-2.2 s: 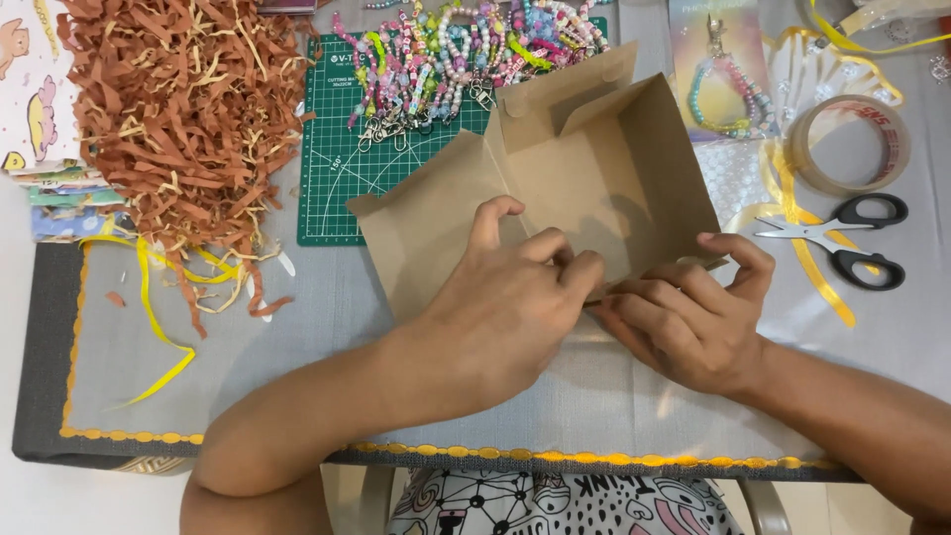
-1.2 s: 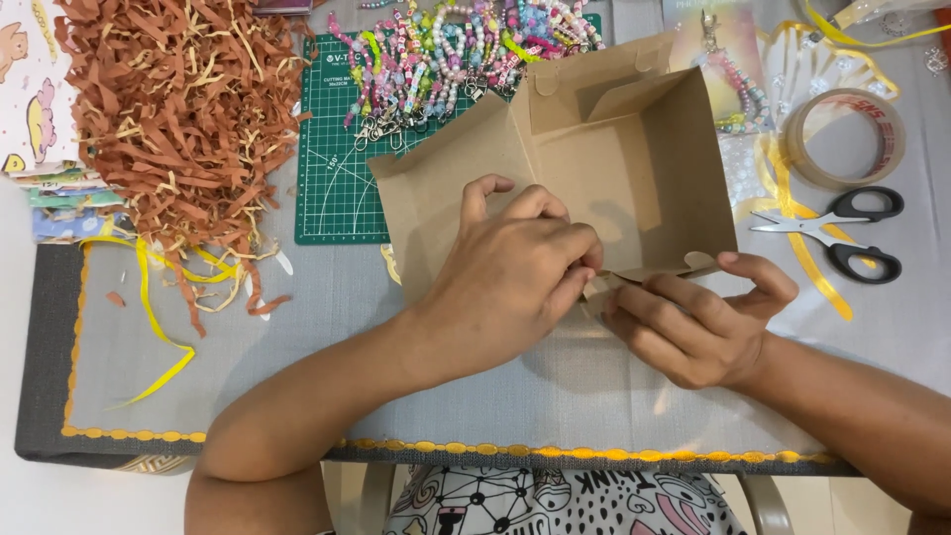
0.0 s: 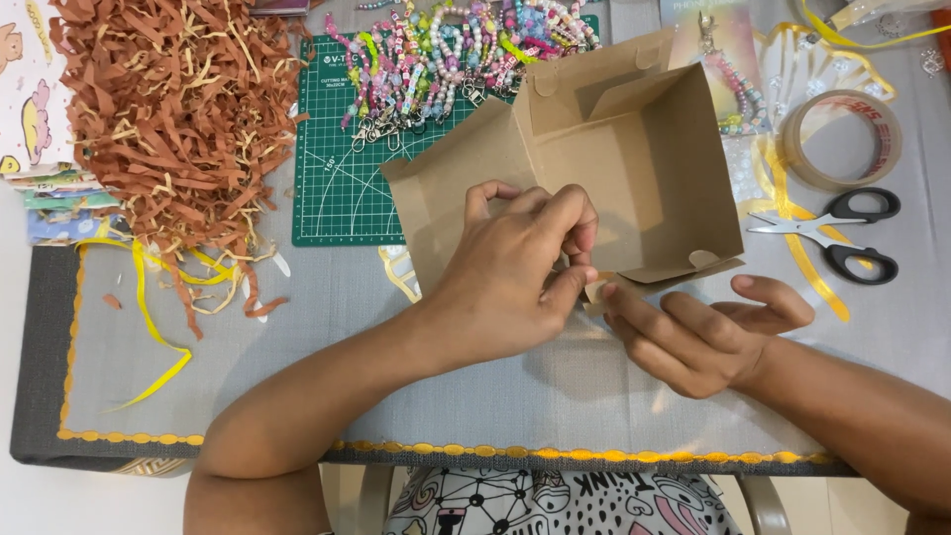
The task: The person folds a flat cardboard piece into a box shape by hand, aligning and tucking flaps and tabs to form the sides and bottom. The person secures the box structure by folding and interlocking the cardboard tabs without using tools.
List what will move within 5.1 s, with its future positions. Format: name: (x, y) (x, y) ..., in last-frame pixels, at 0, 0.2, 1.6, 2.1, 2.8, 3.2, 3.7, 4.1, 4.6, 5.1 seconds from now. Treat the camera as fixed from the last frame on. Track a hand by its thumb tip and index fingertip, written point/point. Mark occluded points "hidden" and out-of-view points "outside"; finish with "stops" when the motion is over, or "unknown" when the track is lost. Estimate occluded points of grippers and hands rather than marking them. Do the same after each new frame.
brown cardboard box with lid: (565, 178) (565, 178) (563, 181) (549, 196) (506, 179) (562, 186) (560, 163) (587, 171) (579, 154) (598, 152)
left hand: (581, 271)/(581, 251) (586, 273)/(585, 263) (590, 262)/(589, 273) (519, 287)/(529, 306) (425, 193)/(387, 149) (515, 169)/(472, 97) (507, 365)/(507, 390) (553, 361)/(552, 353) (457, 285)/(469, 304) (466, 238)/(521, 212)
right hand: (622, 306)/(630, 322) (620, 303)/(634, 321) (620, 271)/(630, 271) (741, 245)/(733, 205) (657, 214)/(630, 223) (632, 276)/(627, 287) (638, 275)/(622, 271) (605, 303)/(648, 286) (629, 273)/(620, 236) (615, 240)/(643, 244)

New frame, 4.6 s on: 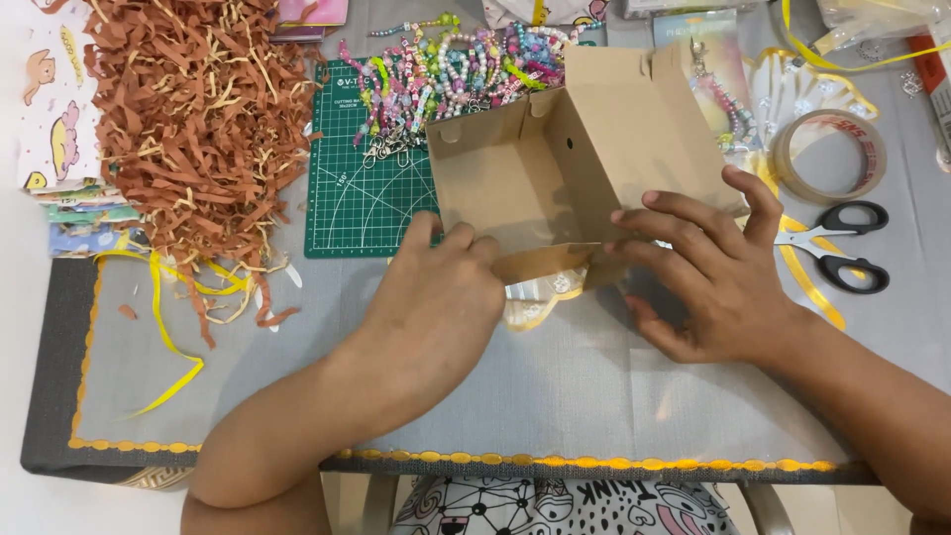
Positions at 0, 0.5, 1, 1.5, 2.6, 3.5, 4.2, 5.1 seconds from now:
brown cardboard box with lid: (576, 171) (594, 169) (608, 152) (611, 152) (607, 166) (619, 171) (615, 154) (619, 150)
left hand: (461, 296)/(471, 314) (470, 251)/(522, 225) (491, 246)/(534, 227) (567, 265)/(575, 238) (495, 302)/(502, 328) (591, 328)/(583, 279) (495, 230)/(473, 236) (532, 269)/(540, 224)
right hand: (626, 284)/(617, 248) (612, 252)/(639, 256) (634, 224)/(662, 226) (629, 226)/(654, 219) (654, 231)/(651, 247) (608, 272)/(623, 278) (661, 241)/(636, 269) (629, 243)/(644, 245)

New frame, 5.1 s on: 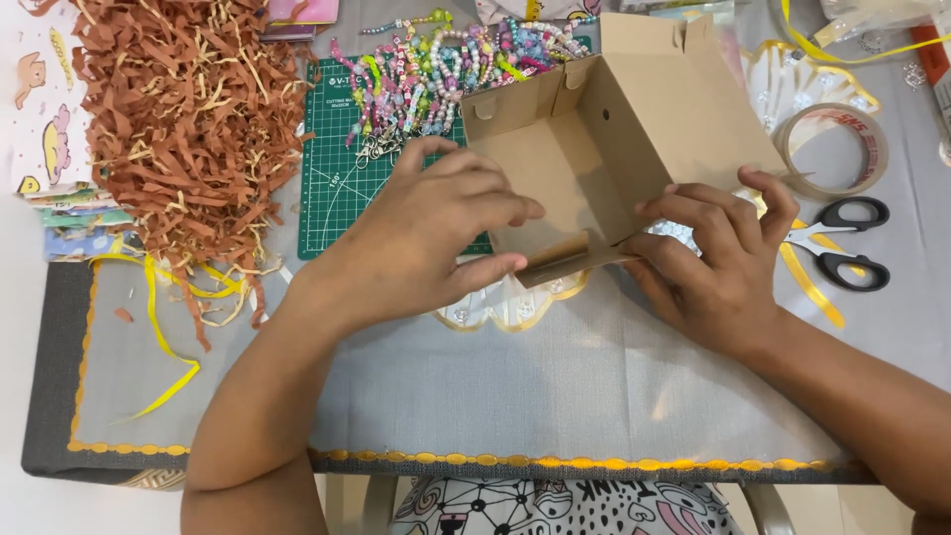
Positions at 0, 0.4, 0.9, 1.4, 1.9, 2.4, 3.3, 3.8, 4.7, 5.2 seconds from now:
brown cardboard box with lid: (612, 149) (617, 150) (616, 153) (614, 149) (616, 150) (615, 152) (613, 163) (616, 163) (619, 144) (587, 147)
left hand: (525, 271)/(533, 225) (568, 269)/(555, 280) (578, 272)/(572, 282) (593, 274)/(583, 285) (594, 267)/(588, 283) (581, 272)/(585, 273) (575, 286)/(582, 294) (577, 288)/(585, 291) (566, 271)/(570, 278) (481, 226)/(474, 245)
right hand: (624, 242)/(640, 245) (605, 277)/(621, 280) (606, 281)/(638, 312) (615, 272)/(651, 313) (625, 273)/(648, 306) (621, 267)/(619, 284) (614, 304)/(615, 310) (604, 301)/(613, 309) (596, 273)/(579, 270) (640, 220)/(651, 195)

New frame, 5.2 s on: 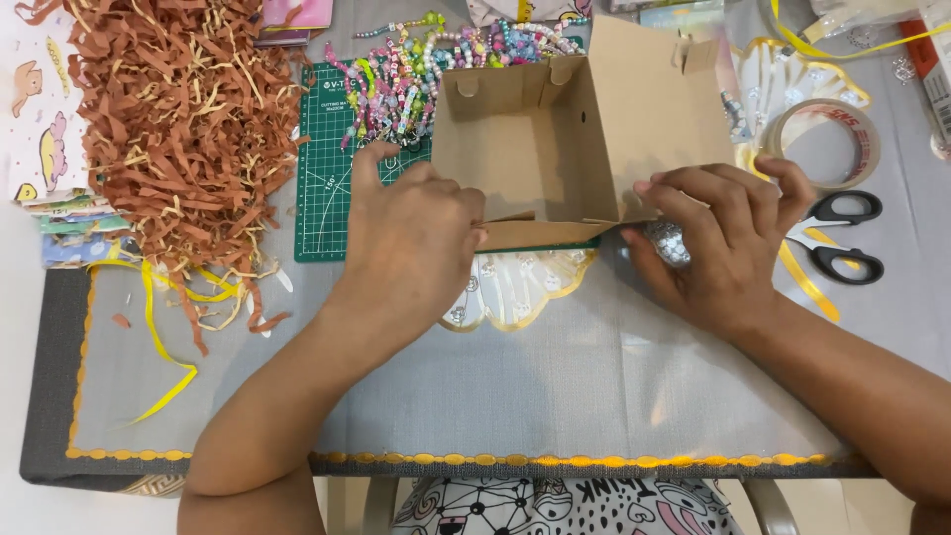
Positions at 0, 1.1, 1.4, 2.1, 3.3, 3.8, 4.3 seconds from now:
brown cardboard box with lid: (580, 144) (578, 166) (581, 182) (565, 178) (555, 206) (537, 201) (516, 172)
left hand: (476, 225)/(469, 244) (598, 274)/(602, 268) (586, 287)/(595, 286) (564, 275)/(568, 292) (585, 282)/(607, 278) (591, 315)/(593, 288) (545, 261)/(528, 286)
right hand: (633, 216)/(644, 191) (609, 265)/(613, 275) (611, 288)/(601, 288) (616, 292)/(603, 291) (610, 295)/(605, 298) (627, 275)/(612, 281) (606, 293)/(613, 280)

